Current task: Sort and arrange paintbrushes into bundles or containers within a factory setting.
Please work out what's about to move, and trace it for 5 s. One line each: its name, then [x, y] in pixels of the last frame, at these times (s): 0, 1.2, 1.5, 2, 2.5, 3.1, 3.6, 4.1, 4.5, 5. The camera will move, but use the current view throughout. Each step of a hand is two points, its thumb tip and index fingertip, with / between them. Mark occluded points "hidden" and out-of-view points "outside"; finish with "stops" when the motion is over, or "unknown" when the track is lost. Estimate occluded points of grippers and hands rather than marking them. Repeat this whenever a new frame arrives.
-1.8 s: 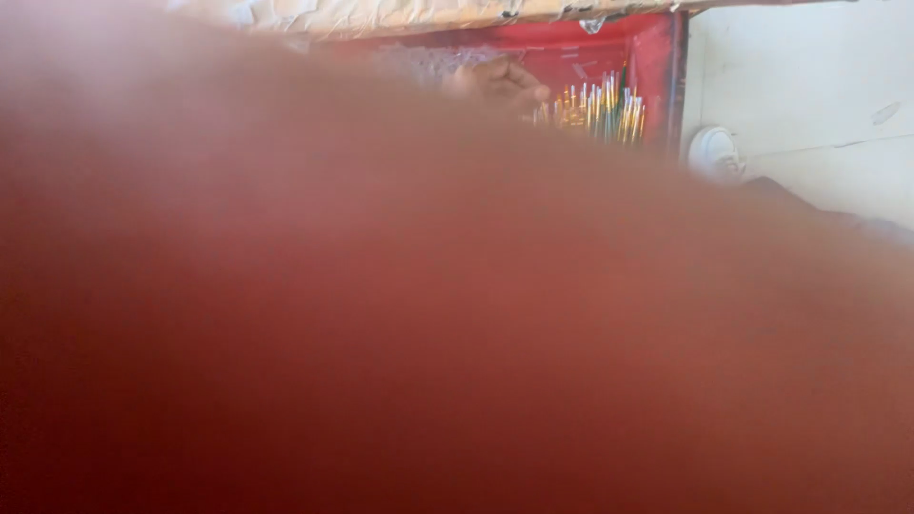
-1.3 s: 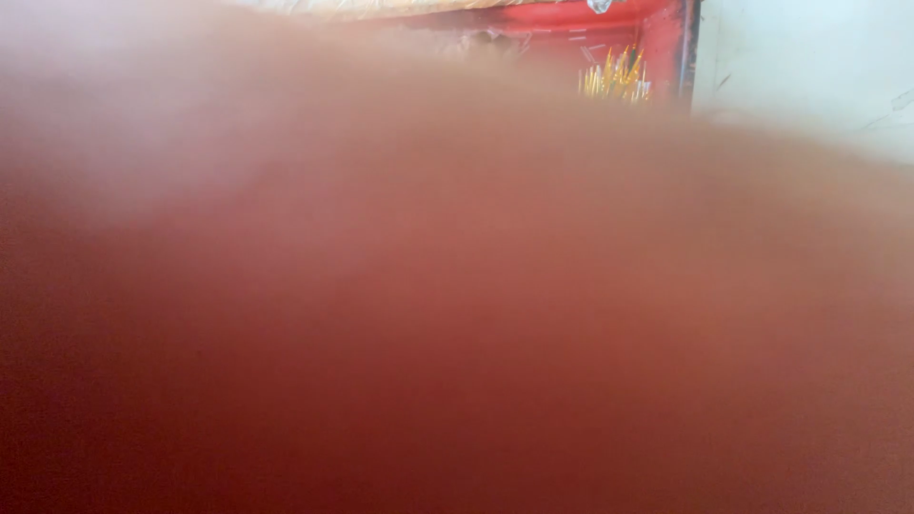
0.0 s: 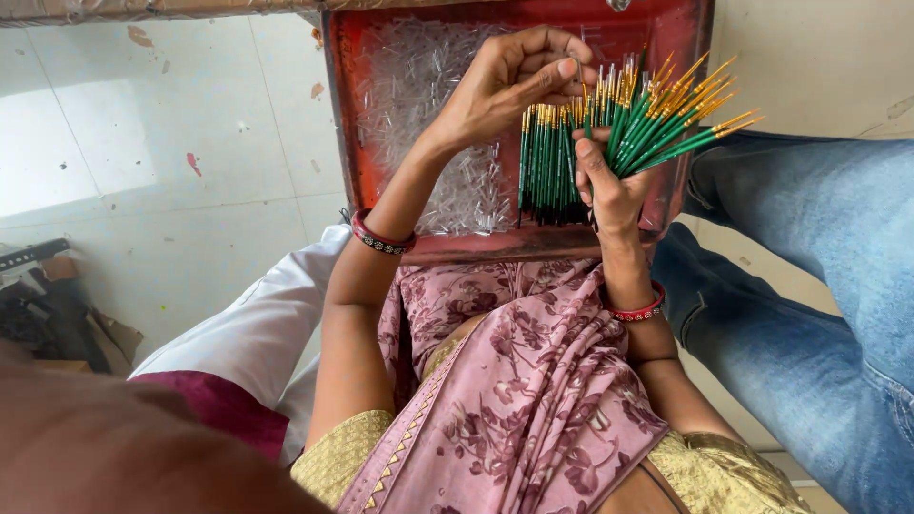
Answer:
bunch of green paintbrushes: [646, 140] hidden hidden hidden [670, 136] [666, 124] [724, 209] [826, 359] [665, 118] [657, 117]
left hand: [568, 65]/[585, 56] [584, 28]/[589, 11] [572, 31]/[577, 15] [485, 64]/[491, 50] [580, 63]/[588, 49] [586, 40]/[598, 28] [563, 69]/[565, 40] [538, 125]/[537, 92] [576, 56]/[587, 50] [577, 30]/[598, 22]
right hand: [586, 143]/[585, 137] [630, 86]/[618, 78] [627, 141]/[619, 134] [641, 98]/[637, 90] [622, 99]/[652, 63] [613, 113]/[609, 105] [755, 366]/[767, 323] [755, 375]/[756, 346] [613, 119]/[592, 122] [601, 120]/[585, 121]

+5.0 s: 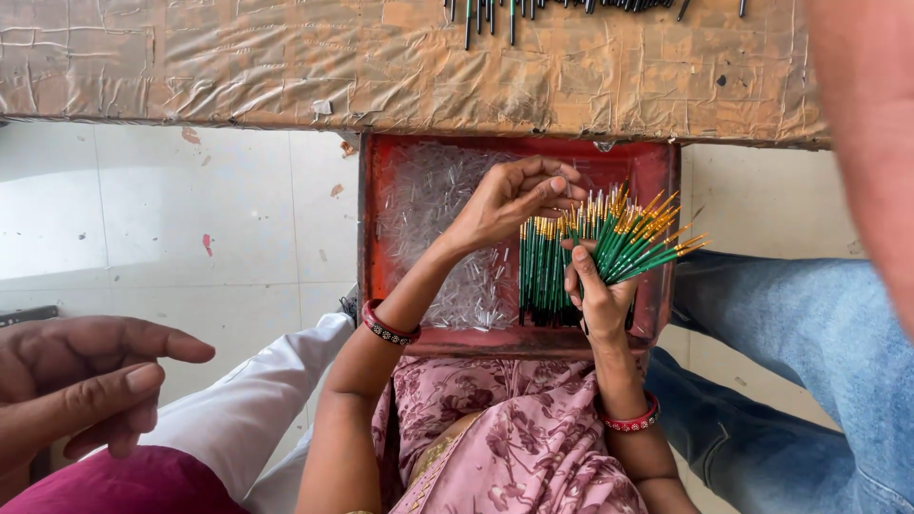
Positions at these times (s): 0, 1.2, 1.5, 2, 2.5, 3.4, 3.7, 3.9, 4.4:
bunch of green paintbrushes: [627, 250] hidden hidden hidden [620, 255] [616, 253] [614, 253] [601, 256] [619, 258]
left hand: [557, 183]/[574, 176] [524, 202]/[533, 189] [491, 158]/[513, 158] outside/[658, 29] [566, 195]/[579, 190] [558, 203]/[573, 196] [558, 207]/[570, 205] [562, 217]/[555, 219] [474, 194]/[484, 195]
right hand: [580, 249]/[567, 247] [610, 255]/[602, 251] [610, 253]/[603, 252] [605, 246]/[600, 254] [577, 258]/[571, 249] [570, 260]/[565, 256] [571, 259]/[569, 253] [561, 260]/[555, 253] [601, 258]/[584, 260]

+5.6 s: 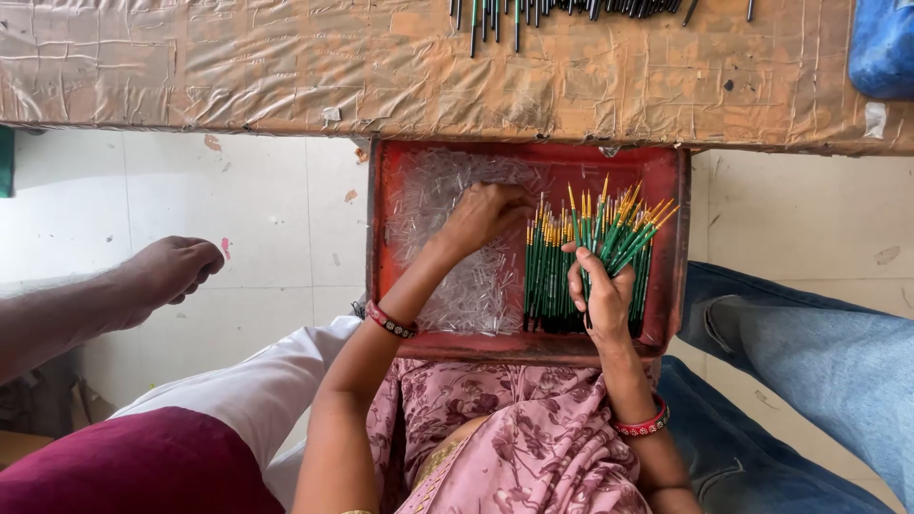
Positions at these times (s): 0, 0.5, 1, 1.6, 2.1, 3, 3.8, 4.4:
bunch of green paintbrushes: [611, 247] [615, 259] [604, 230] [601, 193] [600, 187] [579, 201] [560, 235] [592, 218]
left hand: [526, 207]/[532, 202] [542, 177]/[558, 173] [555, 148]/[558, 146] [550, 131]/[560, 130] [547, 101]/[560, 106] [471, 176]/[471, 178] [489, 189]/[489, 194] [525, 176]/[527, 173]
right hand: [585, 251]/[567, 251] [571, 258]/[567, 253] [566, 224]/[558, 219] [561, 193]/[559, 193] [556, 185]/[554, 180] [569, 199]/[545, 208] [542, 244]/[525, 253] [567, 219]/[550, 217]

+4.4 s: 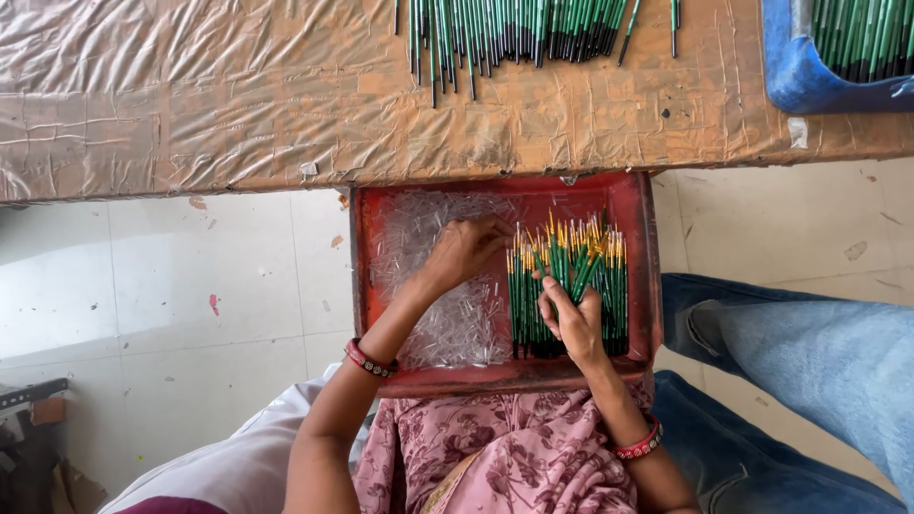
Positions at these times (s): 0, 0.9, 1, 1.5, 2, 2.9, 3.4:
bunch of green paintbrushes: [570, 274] [566, 275] [548, 268] [583, 267] [583, 268] [576, 264] [549, 243]
left hand: [500, 237]/[502, 233] [526, 228]/[529, 227] [513, 224]/[517, 218] [524, 224]/[532, 215] [530, 223]/[537, 218] [510, 204]/[529, 199] [509, 225]/[509, 217]
right hand: [545, 278]/[529, 275] [546, 280]/[533, 278] [537, 280]/[535, 273] [552, 275]/[539, 274] [548, 275]/[539, 271] [539, 274]/[534, 269] [534, 253]/[529, 242]

